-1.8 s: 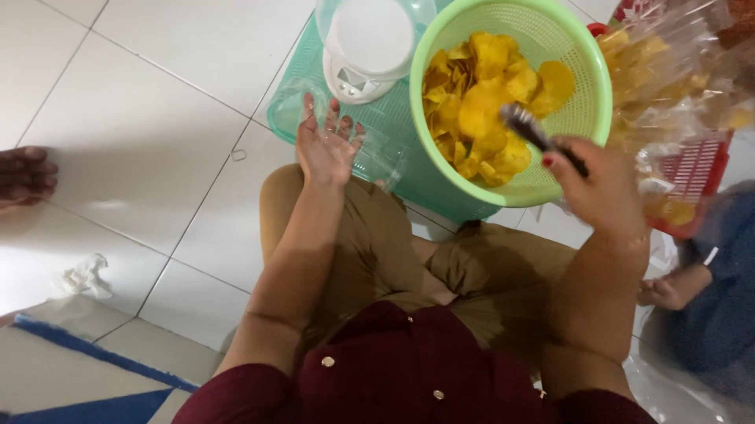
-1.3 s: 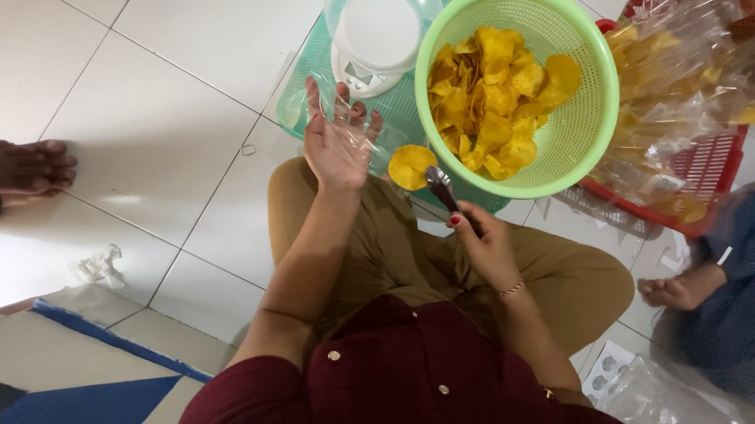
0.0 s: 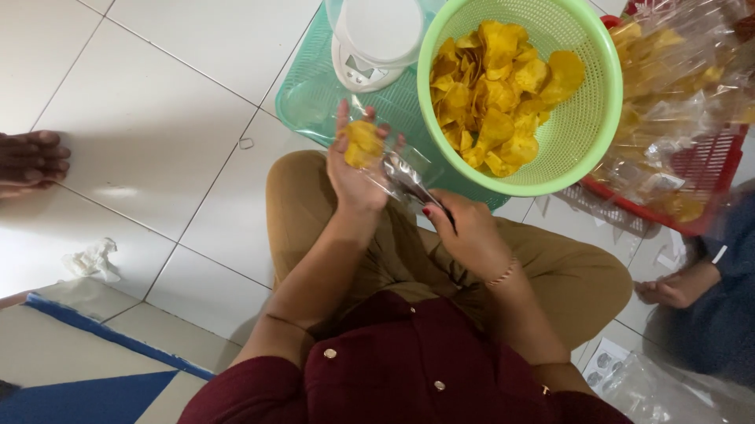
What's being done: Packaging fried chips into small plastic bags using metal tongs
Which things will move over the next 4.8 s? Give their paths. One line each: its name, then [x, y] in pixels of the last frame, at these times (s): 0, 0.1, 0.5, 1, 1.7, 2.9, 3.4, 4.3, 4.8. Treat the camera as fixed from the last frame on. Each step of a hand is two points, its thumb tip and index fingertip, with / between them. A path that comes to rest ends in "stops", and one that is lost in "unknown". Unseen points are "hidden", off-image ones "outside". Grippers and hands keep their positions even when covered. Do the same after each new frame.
metal tongs: [419, 192] [425, 197] [453, 151] [467, 159] [574, 137] [493, 207] [437, 187] [446, 180] [424, 169]
small clear plastic bag: [363, 153] [352, 147] [376, 160] [380, 165] [373, 161] [366, 151] [370, 147] [381, 156] [376, 153]
round yellow chip: [363, 144] [342, 138] [361, 141] [352, 137] [339, 123] [341, 122] [350, 124] [346, 119] [348, 117]
curled yellow chip: hidden hidden hidden hidden hidden [443, 198] [388, 158] [379, 147] [370, 142]
left hand: [344, 134]/[342, 102] [321, 128]/[324, 99] [346, 134]/[366, 124] [331, 132]/[359, 115] [319, 114]/[339, 90] [337, 125]/[325, 81] [358, 135]/[342, 87] [345, 123]/[343, 91] [351, 124]/[352, 92]
right hand: [427, 207]/[424, 197] [441, 219]/[434, 206] [418, 174]/[434, 136] [425, 192]/[447, 137] [576, 144]/[597, 142] [514, 215]/[518, 210] [450, 197]/[449, 204] [465, 196]/[466, 171] [442, 181]/[443, 163]

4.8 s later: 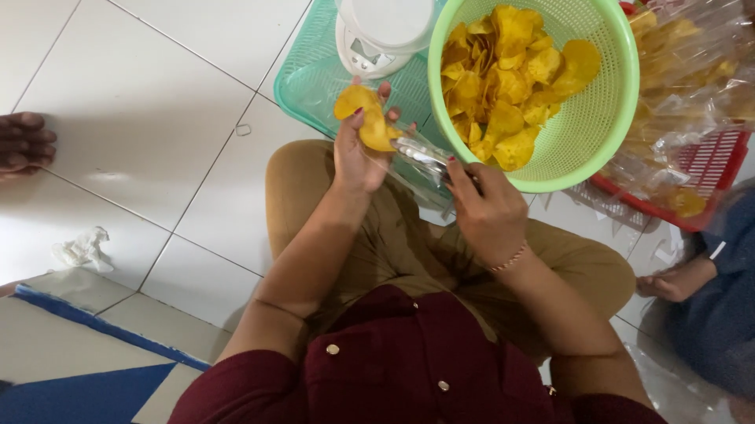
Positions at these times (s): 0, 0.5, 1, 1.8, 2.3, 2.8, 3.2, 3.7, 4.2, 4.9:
metal tongs: [434, 163] [552, 169] [572, 156] [591, 157] [613, 191] [521, 187] [485, 191] [460, 193] [447, 183] [454, 127]
small clear plastic bag: [383, 144] [381, 137] [383, 143] [382, 140] [378, 132] [374, 132] [373, 133] [374, 133] [367, 126] [365, 132]
round yellow chip: [356, 105] [342, 97] [350, 97] [347, 98] [335, 100] [335, 101] [334, 100] [339, 101] [331, 88] [326, 92]
curled yellow chip: [377, 132] [367, 126] [371, 129] [368, 130] [364, 126] [369, 131] [370, 130] [372, 130] [355, 120] [345, 108]
large round yellow chip: [514, 150] [514, 150] [514, 150] [536, 148] [541, 157] [459, 161] [431, 159] [413, 155] [402, 144] [375, 140]
left hand: [359, 112]/[361, 79] [353, 112]/[365, 88] [354, 111]/[361, 78] [354, 113]/[357, 76] [348, 111]/[343, 79] [358, 120]/[343, 74] [353, 118]/[362, 78] [363, 122]/[365, 77] [357, 127]/[365, 82] [361, 128]/[360, 87]
right hand: [452, 176]/[454, 157] [562, 189]/[561, 159] [593, 159]/[594, 163] [613, 166]/[618, 164] [641, 213]/[632, 183] [545, 203]/[542, 187] [507, 210]/[497, 193] [474, 207]/[471, 193] [459, 200]/[459, 187] [420, 169]/[434, 140]

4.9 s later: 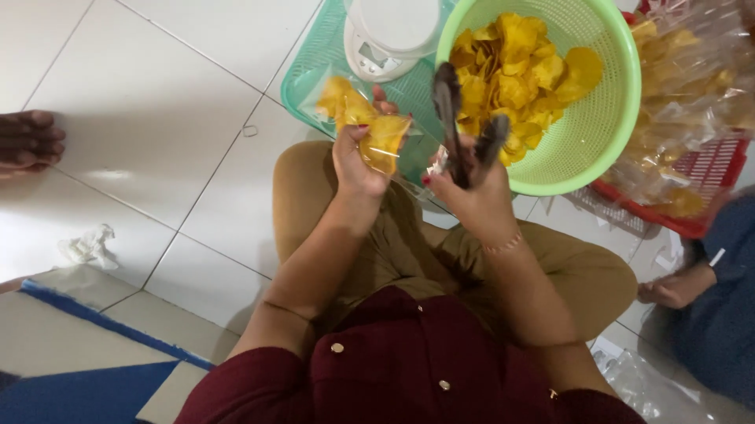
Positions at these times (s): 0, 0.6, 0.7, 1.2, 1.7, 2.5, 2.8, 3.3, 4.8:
metal tongs: [464, 132] [412, 101] [423, 103] [508, 187] [472, 201] [443, 189] [438, 183] [428, 178] [597, 141]
small clear plastic bag: [375, 135] [374, 134] [374, 135] [363, 113] [389, 115] [394, 117] [398, 116] [389, 117] [387, 128]
round yellow chip: [336, 95] [352, 113] [341, 108] [302, 58] [338, 56] [357, 63] [367, 53] [351, 52] [357, 65]
curled yellow chip: [355, 112] [343, 99] [341, 97] [330, 85] [366, 91] [384, 100] [384, 94] [371, 92] [369, 101]
large round yellow chip: [383, 144] [373, 141] [377, 138] [381, 124] [415, 141] [419, 147] [413, 133] [389, 116] [388, 128]
left hand: [370, 131]/[370, 91] [322, 125]/[364, 101] [330, 116]/[363, 98] [306, 95]/[334, 63] [357, 98]/[383, 71] [369, 118]/[412, 93] [417, 142]/[415, 100] [385, 122]/[422, 111] [374, 109]/[386, 88]
right hand: [429, 173]/[444, 144] [406, 142]/[412, 130] [419, 146]/[426, 139] [519, 236]/[503, 224] [479, 232]/[486, 204] [455, 217]/[448, 200] [446, 212]/[436, 196] [439, 213]/[432, 224] [588, 172]/[575, 133]

